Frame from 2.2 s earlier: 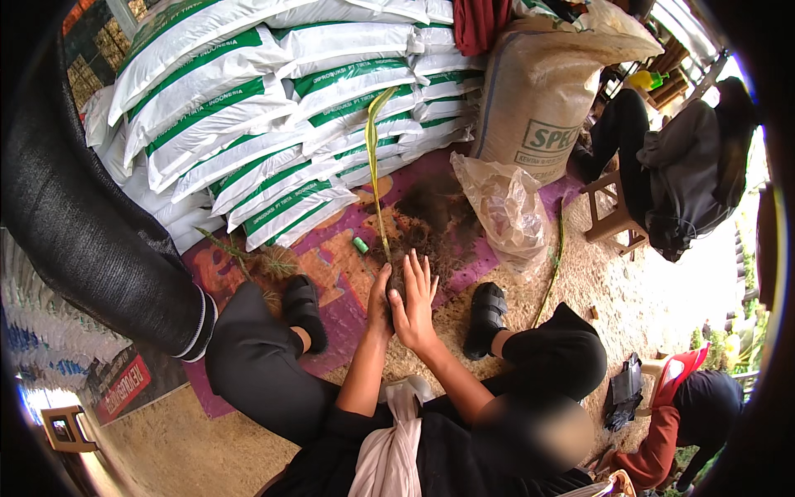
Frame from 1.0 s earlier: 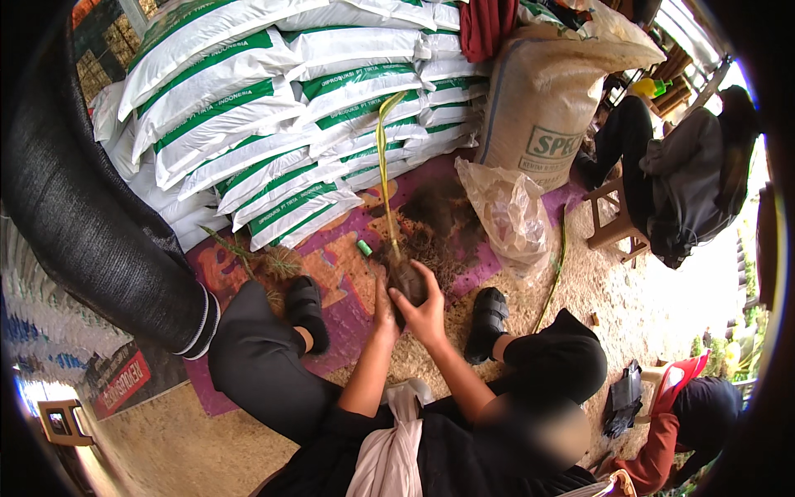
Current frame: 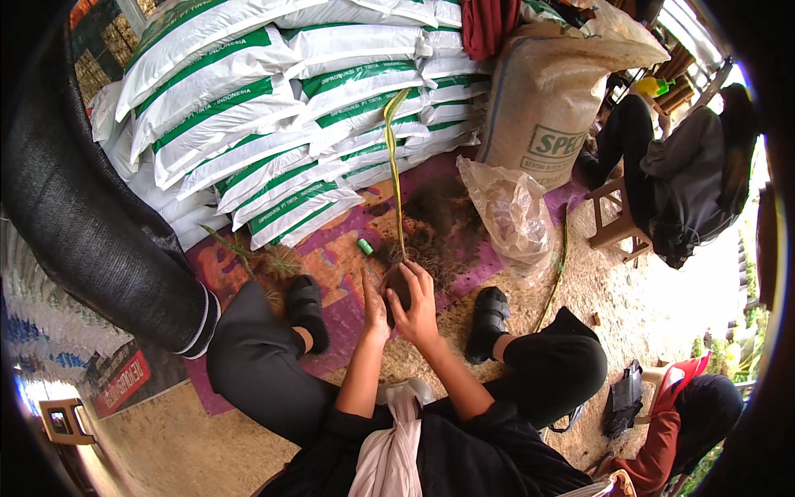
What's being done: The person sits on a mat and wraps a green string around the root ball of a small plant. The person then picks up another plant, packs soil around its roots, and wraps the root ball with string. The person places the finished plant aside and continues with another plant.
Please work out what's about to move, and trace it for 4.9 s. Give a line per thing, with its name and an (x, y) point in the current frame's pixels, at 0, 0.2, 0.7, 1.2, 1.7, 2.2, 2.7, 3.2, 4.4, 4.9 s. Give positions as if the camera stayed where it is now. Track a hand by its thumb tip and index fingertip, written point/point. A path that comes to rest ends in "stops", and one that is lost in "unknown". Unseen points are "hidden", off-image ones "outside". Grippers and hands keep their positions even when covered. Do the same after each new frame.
left hand: (361, 269)/(394, 264) (367, 267)/(388, 262) (376, 271)/(401, 270) (383, 270)/(403, 269) (372, 269)/(397, 262) (381, 269)/(405, 266) (363, 268)/(399, 262) (376, 267)/(396, 261) (369, 273)/(398, 268) (386, 271)/(410, 262)

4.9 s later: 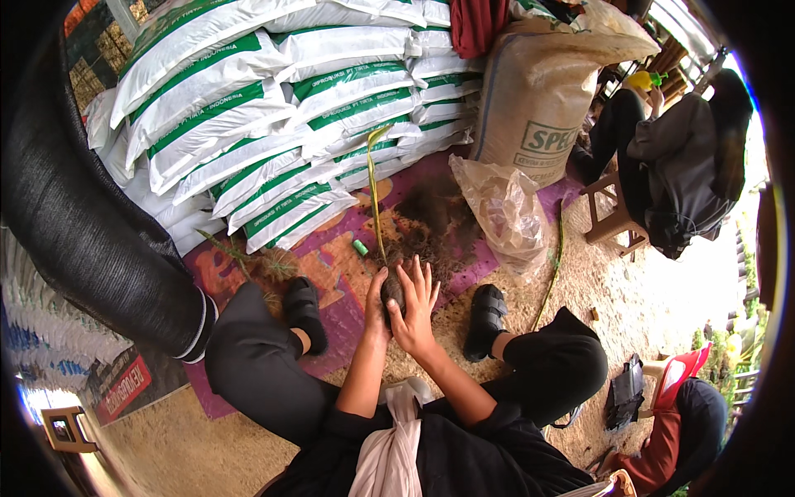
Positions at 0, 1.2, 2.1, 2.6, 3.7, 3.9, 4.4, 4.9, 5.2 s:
long-leaf plant with soil root ball: (391, 285) (407, 287) (361, 299) (368, 266) (366, 256) (388, 257) (380, 266) stops
left hand: (380, 270)/(404, 261) (391, 270)/(413, 267) (335, 278)/(363, 266) (343, 243)/(373, 232) (335, 247)/(363, 239) (343, 246)/(370, 234) (366, 249)/(386, 243) (358, 249)/(388, 241) (369, 248)/(386, 244)
right hand: (386, 300)/(401, 267) (402, 312)/(421, 279) (359, 326)/(371, 291) (365, 284)/(370, 249) (360, 266)/(377, 236) (372, 266)/(393, 236) (371, 279)/(388, 244) (369, 280)/(379, 248) (372, 281)/(393, 244)

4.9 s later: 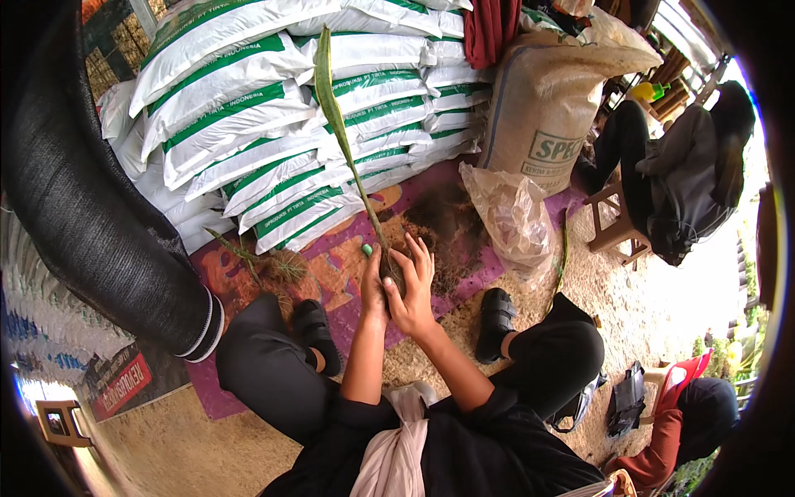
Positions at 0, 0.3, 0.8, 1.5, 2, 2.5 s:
left hand: (373, 250)/(402, 243) (383, 250)/(400, 247) (355, 249)/(386, 241) (371, 253)/(395, 245) stops

